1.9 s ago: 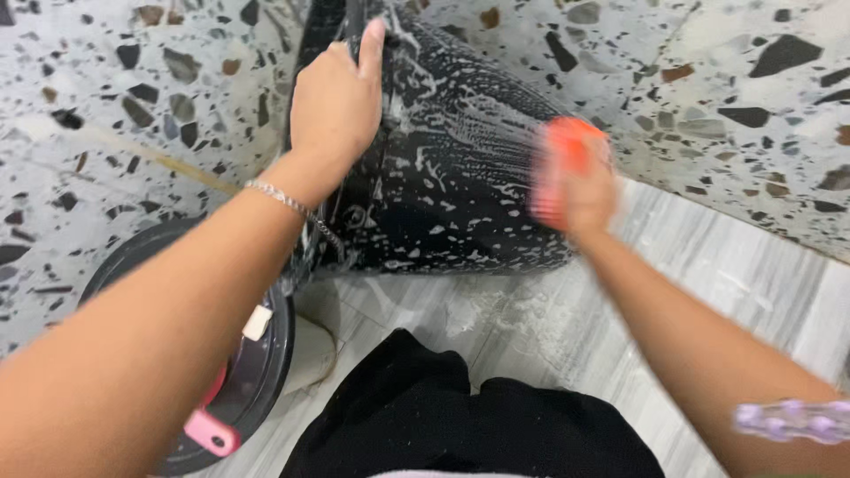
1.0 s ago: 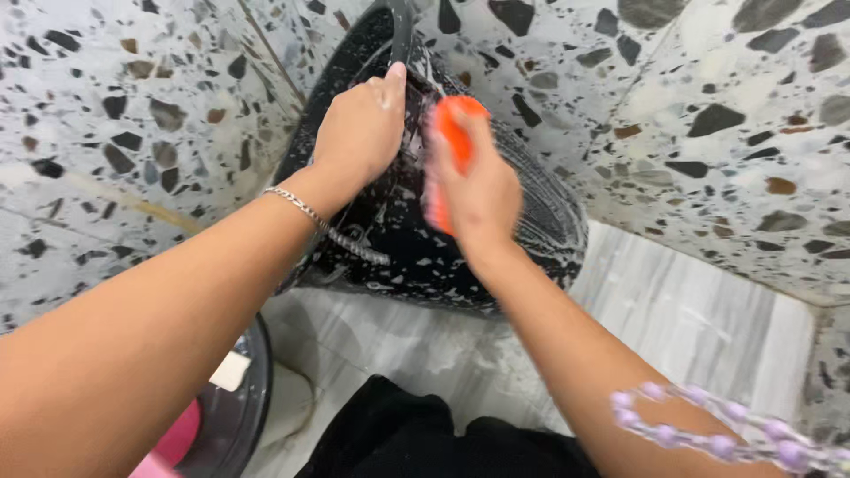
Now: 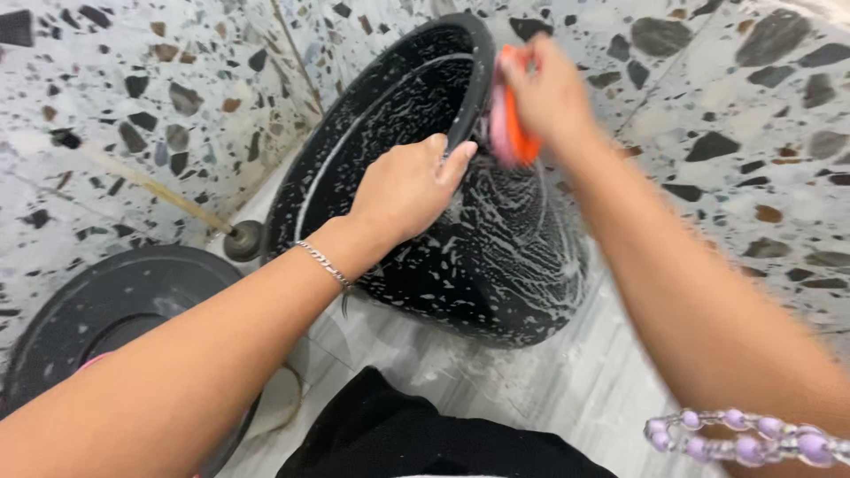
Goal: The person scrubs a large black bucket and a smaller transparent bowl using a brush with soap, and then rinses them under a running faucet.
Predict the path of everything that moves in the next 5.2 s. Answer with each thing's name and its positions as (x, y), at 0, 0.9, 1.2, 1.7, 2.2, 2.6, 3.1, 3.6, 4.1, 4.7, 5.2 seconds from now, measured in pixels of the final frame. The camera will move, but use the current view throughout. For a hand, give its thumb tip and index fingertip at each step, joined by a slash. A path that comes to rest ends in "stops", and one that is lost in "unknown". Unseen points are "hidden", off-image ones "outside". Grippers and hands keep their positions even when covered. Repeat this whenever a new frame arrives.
large black bucket: (428, 199) (588, 224) (642, 296) (780, 334) (778, 341) (782, 321) (789, 329) (788, 327) (821, 404) (810, 395) (810, 395)
orange scrub brush: (513, 109) (831, 341) outside outside outside outside outside outside outside outside outside
left hand: (468, 147)/(437, 169) (511, 199)/(496, 138) (526, 226)/(512, 209) (680, 229)/(669, 212) (690, 227)/(680, 211) (698, 220)/(689, 203) (696, 220)/(685, 205) (689, 218)/(673, 198) (707, 258)/(686, 241) outside outside
right hand: (510, 79)/(520, 78) (803, 293)/(807, 301) outside outside outside outside outside outside outside outside outside

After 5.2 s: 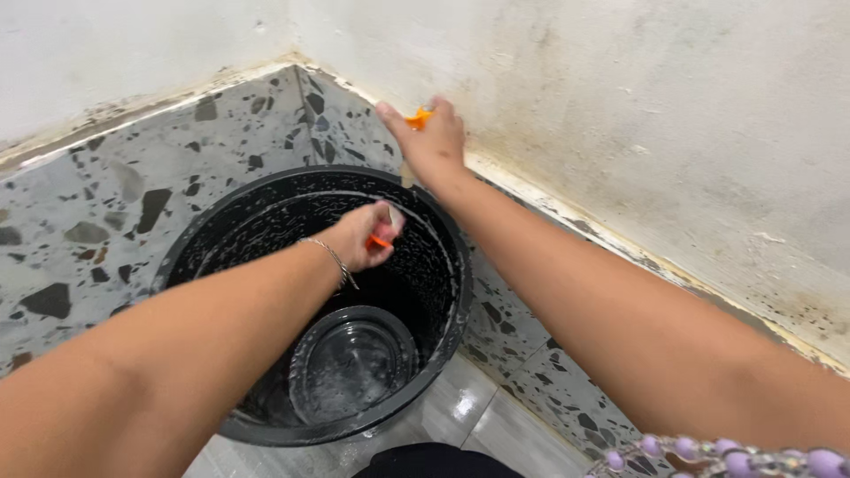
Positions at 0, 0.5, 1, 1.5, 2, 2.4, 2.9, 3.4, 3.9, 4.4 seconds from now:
orange scrub brush: (385, 232) (405, 226) (398, 238) (399, 228) (422, 229) (422, 239) (410, 218) (395, 227) (423, 223) (402, 202)
orange faucet handle: (420, 119) (433, 121) (450, 125) stops
left hand: (389, 216)/(391, 220) (433, 200)/(419, 215) (409, 193)/(389, 213) (395, 209)/(389, 219) (415, 212)/(430, 211) (426, 185)/(432, 188) (417, 201)/(399, 190) (404, 214)/(382, 215) (420, 194)/(408, 210) (400, 190)/(408, 203)
right hand: (392, 110)/(445, 100) (451, 111)/(442, 106) (410, 195)/(388, 213) (406, 189)/(385, 207) (426, 225)/(421, 205) (427, 237)/(423, 211) (425, 183)/(408, 199) (404, 207)/(398, 210) (426, 201)/(427, 216) (408, 182)/(415, 200)

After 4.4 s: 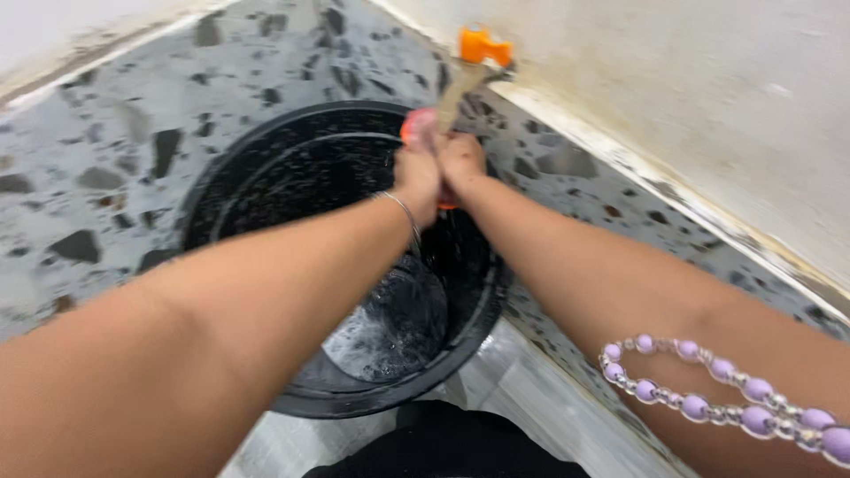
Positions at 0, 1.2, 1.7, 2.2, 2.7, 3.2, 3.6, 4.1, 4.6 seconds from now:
large black bucket: (352, 259) (352, 259) (352, 259) (358, 265) (330, 266) (322, 267) (350, 276) (348, 270) (323, 245)
orange scrub brush: (425, 149) (578, 245) (536, 251) (474, 344) stops
left hand: (422, 139)/(432, 154) (467, 142)/(470, 145) (455, 144)/(456, 148) (373, 194)/(368, 184) (178, 255)/(160, 241) (162, 200)/(141, 176) (177, 221)/(169, 202) (164, 231)/(165, 240) (162, 284)/(145, 292)
right hand: (432, 127)/(440, 149) (581, 251)/(612, 225) (548, 257)/(550, 245) (494, 214)/(513, 184) (455, 206)/(463, 180) (474, 220)/(477, 204) (488, 224)/(493, 171) (490, 202)/(492, 190) (429, 160)/(441, 136)

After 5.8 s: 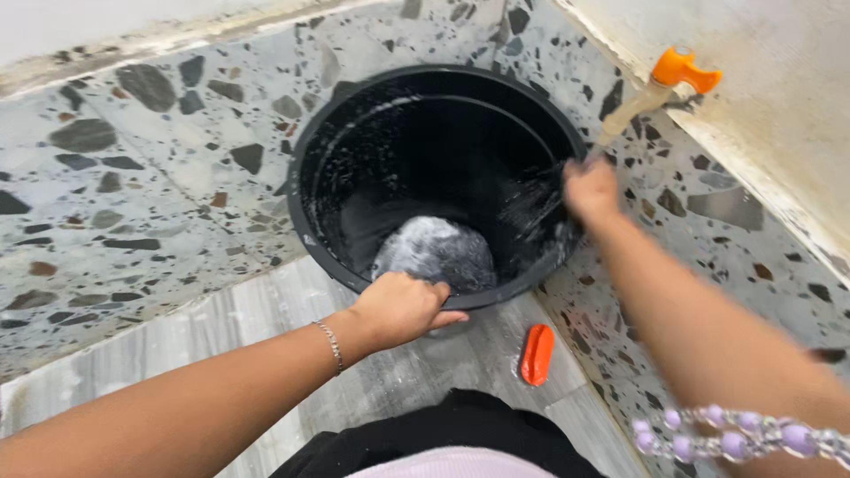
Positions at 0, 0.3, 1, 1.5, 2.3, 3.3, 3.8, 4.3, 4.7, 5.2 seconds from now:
large black bucket: (436, 193) (433, 191) (432, 183) (431, 187) (412, 187) (435, 188) (435, 201) (443, 196) stops
left hand: (464, 320)/(427, 303) (524, 299)/(497, 283) (493, 305)/(487, 275) (545, 228)/(548, 219) (575, 151)/(586, 145) (503, 318)/(490, 285) (341, 250)/(324, 253) (448, 330)/(438, 300) (326, 239)/(336, 210) (346, 257)/(342, 259)
right hand: (573, 164)/(580, 164) (563, 217)/(592, 188) (563, 204)/(597, 175) (570, 225)/(611, 191) (550, 179)/(561, 173) (568, 177)/(581, 143) (551, 242)/(599, 209) (572, 154)/(586, 124) (546, 251)/(593, 208) (581, 180)/(600, 157)

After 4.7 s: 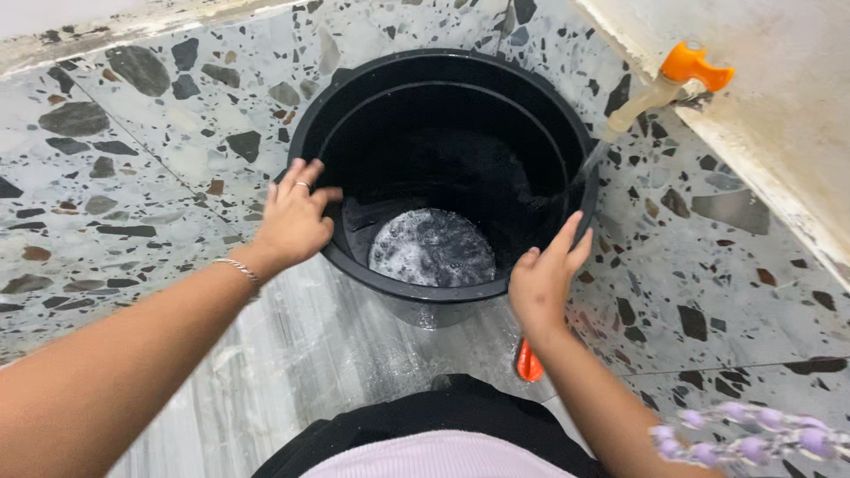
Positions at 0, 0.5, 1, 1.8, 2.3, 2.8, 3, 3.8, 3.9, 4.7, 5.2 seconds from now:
large black bucket: (441, 183) (442, 190) (444, 197) (392, 197) (277, 294) (300, 323) (300, 319) (317, 326) (318, 324) (319, 314) (312, 312)
orange faucet handle: (696, 68) (696, 68) (691, 77) (646, 72) stops
left hand: (322, 223)/(334, 196) (341, 242)/(336, 245) (337, 220)/(293, 215) (267, 262)/(247, 255) (178, 393)/(167, 379) (237, 398)/(233, 390) (247, 392)/(243, 384) (266, 406)/(268, 393) (270, 409)/(272, 395) (280, 408)/(286, 397) (279, 411)/(285, 396)
right hand: (539, 248)/(588, 207) (578, 182)/(599, 160) (676, 135)/(725, 81) (526, 204)/(531, 216) (210, 224)/(254, 246) (30, 328)/(87, 346) (27, 335)/(77, 357) outside/(19, 408) outside/(18, 411) outside outside

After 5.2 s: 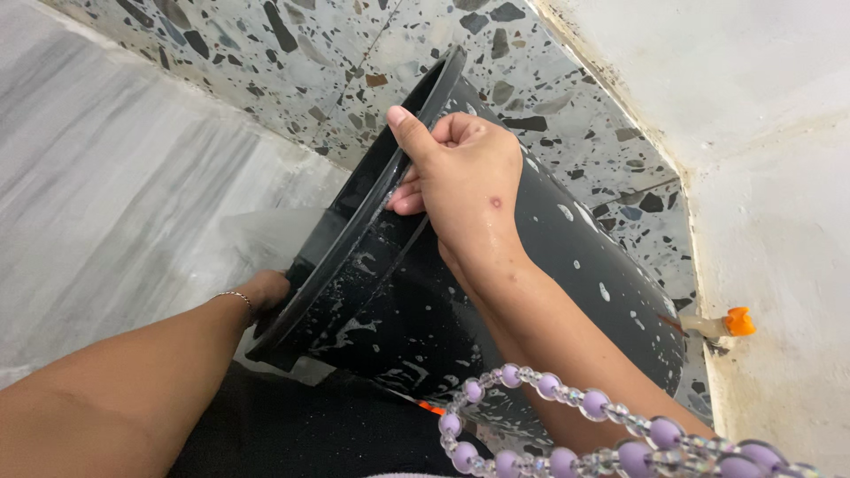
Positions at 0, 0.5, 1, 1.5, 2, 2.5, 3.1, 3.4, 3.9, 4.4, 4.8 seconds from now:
large black bucket: (458, 272) (436, 248) (504, 222) (538, 267) (556, 278) (562, 265) (595, 274) (595, 280) (591, 273) (569, 277) (543, 275)
orange faucet handle: (740, 321) (740, 321) (740, 321) (740, 321) outside (843, 337) (805, 343) (779, 360) stops
left hand: (279, 286)/(287, 279) (265, 266)/(272, 258) (348, 215)/(333, 215) (454, 208)/(430, 182) (468, 231)/(448, 215) (474, 258)/(441, 237) (522, 324)/(487, 287) (495, 330)/(474, 275) (489, 321)/(467, 266) (497, 273)/(466, 249) (467, 184)/(460, 162)
right hand: (395, 109)/(423, 156) (456, 131)/(476, 170) (630, 263)/(637, 258) (607, 370)/(610, 377) (743, 352)/(775, 363) (762, 328)/(807, 341) (815, 335)/(801, 324) (757, 366)/(758, 360) (681, 322)/(680, 322) (631, 347)/(637, 321) (645, 347)/(635, 354)

